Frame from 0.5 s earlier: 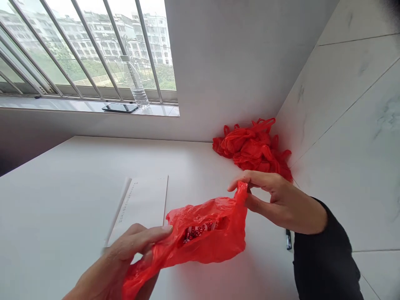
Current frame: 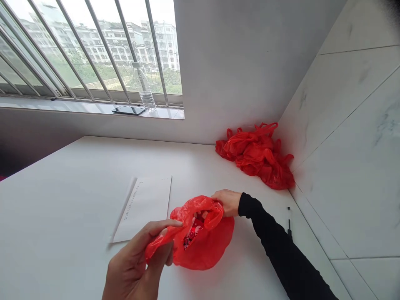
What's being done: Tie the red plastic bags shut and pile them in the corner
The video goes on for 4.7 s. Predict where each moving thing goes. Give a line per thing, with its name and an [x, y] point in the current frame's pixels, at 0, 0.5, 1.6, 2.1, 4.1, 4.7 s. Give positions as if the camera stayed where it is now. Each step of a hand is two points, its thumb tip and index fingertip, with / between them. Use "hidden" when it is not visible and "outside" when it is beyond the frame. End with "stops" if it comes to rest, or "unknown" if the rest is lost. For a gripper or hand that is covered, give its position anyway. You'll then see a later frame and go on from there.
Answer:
red plastic bag: [200, 235] [195, 227] [217, 239] [201, 235] [198, 231] [190, 231]
right hand: [212, 221]/[213, 213] [227, 185]/[224, 184] [218, 212]/[207, 195] [215, 225]/[213, 226] [205, 178]/[207, 186] [198, 201]/[190, 199]

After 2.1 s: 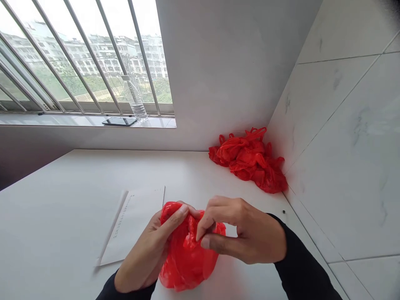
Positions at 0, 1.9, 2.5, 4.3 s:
red plastic bag: [189, 254] [191, 246] [184, 246] outside
left hand: [194, 208]/[197, 222] [171, 268]/[175, 256] [196, 251]/[195, 224] unknown
right hand: [203, 242]/[201, 243] [198, 188]/[201, 196] [192, 212]/[184, 211] unknown

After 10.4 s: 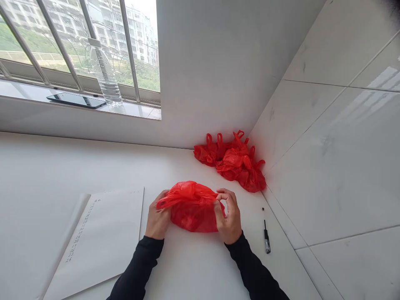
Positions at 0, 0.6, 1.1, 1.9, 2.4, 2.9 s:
red plastic bag: [193, 208] [181, 201] [180, 196] [185, 190] [184, 195] [179, 190]
left hand: [178, 197]/[177, 195] [151, 191]/[155, 188] [167, 169]/[166, 170] [166, 168]/[163, 171] [174, 181]/[166, 186] [175, 170]/[170, 161]
right hand: [217, 201]/[216, 202] [228, 191]/[225, 195] [192, 179]/[191, 178] [205, 198]/[195, 185] [198, 198]/[202, 196] [196, 182]/[183, 180]

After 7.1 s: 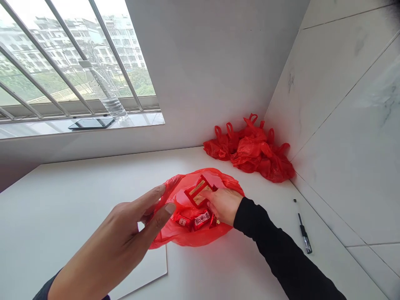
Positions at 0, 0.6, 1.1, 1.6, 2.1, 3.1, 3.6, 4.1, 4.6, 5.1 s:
red plastic bag: [197, 210] [191, 205] [194, 203] [193, 217] [199, 233] [188, 234] [193, 235] [201, 230] [201, 228] [196, 222]
right hand: [212, 208]/[203, 204] [221, 187]/[213, 172] [234, 165]/[230, 167] [221, 193]/[219, 156] [211, 235]/[193, 228] [206, 200]/[201, 206] [202, 185]/[191, 180] [197, 193]/[196, 203] [199, 188]/[200, 195] [207, 178]/[212, 177]

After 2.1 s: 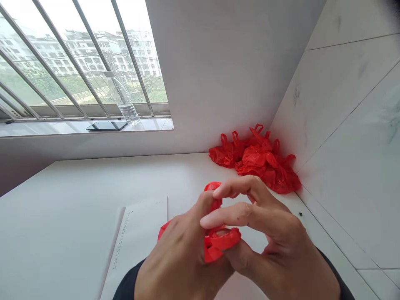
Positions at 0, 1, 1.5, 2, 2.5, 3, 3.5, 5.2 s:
red plastic bag: [209, 233] [199, 234] [202, 236] [208, 233] [209, 231] [204, 224] [203, 217] [209, 213]
left hand: [231, 250]/[225, 215] [193, 183]/[202, 186] [205, 212]/[210, 208] [189, 198]/[201, 191] [191, 198]/[201, 192] [192, 196]/[200, 189] [182, 198]/[166, 216] [194, 180]/[179, 208]
right hand: [222, 235]/[207, 226] [217, 203]/[212, 208] [212, 189]/[201, 183] [206, 196]/[204, 206] [208, 191]/[209, 199] [216, 183]/[220, 182] [222, 174]/[227, 174] [222, 175]/[224, 171]

